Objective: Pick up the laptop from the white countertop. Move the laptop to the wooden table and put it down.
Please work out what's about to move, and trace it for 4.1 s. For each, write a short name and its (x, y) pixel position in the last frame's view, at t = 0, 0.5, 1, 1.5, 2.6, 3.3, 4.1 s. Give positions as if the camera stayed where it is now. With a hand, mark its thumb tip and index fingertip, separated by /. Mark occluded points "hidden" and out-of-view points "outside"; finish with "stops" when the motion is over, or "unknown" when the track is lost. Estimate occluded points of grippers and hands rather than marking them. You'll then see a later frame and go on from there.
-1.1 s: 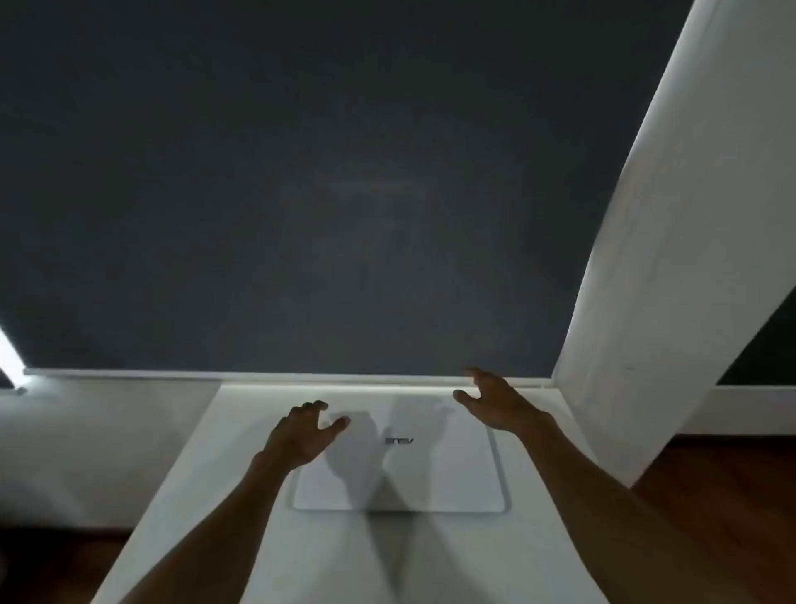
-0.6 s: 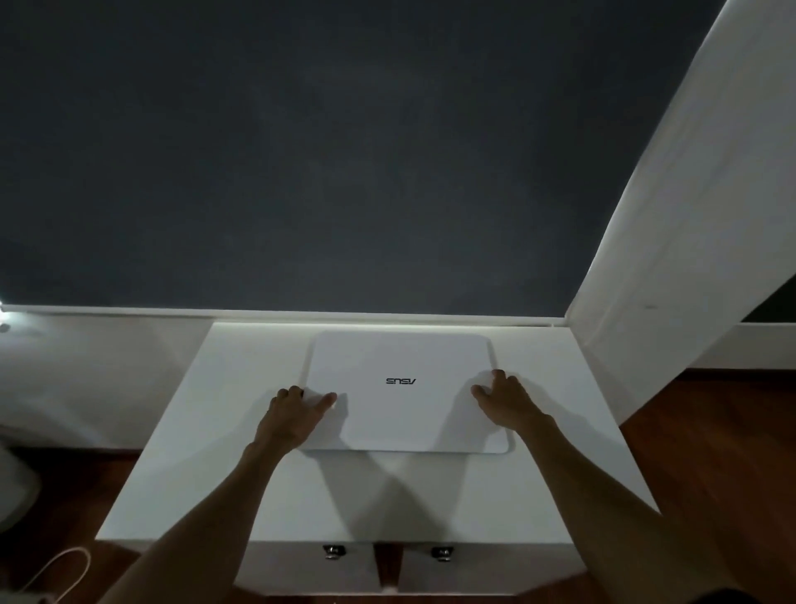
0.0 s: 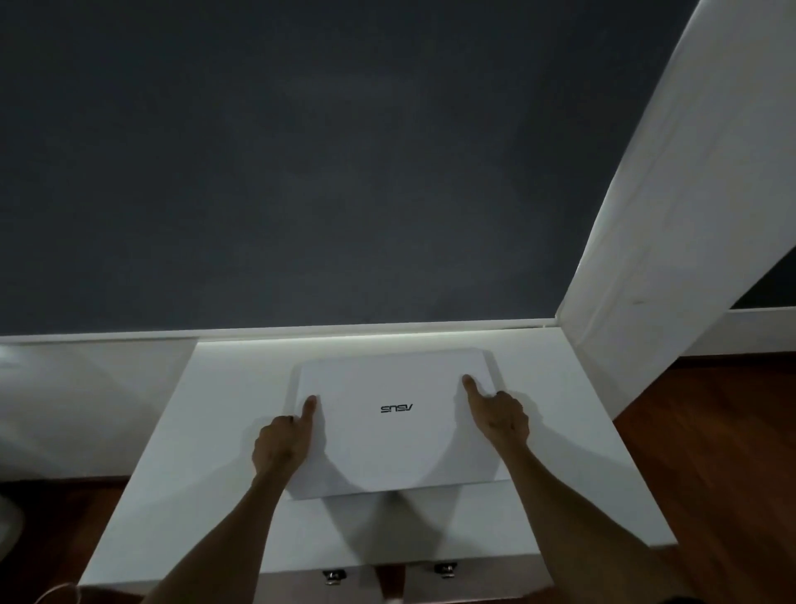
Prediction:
white ASUS laptop: (396, 417) (461, 380) outside outside hidden outside outside
left hand: (312, 398)/(298, 436) (369, 333)/(363, 360) (663, 402)/(614, 425) outside outside outside outside
right hand: (467, 375)/(487, 408) (567, 356)/(576, 377) outside unknown

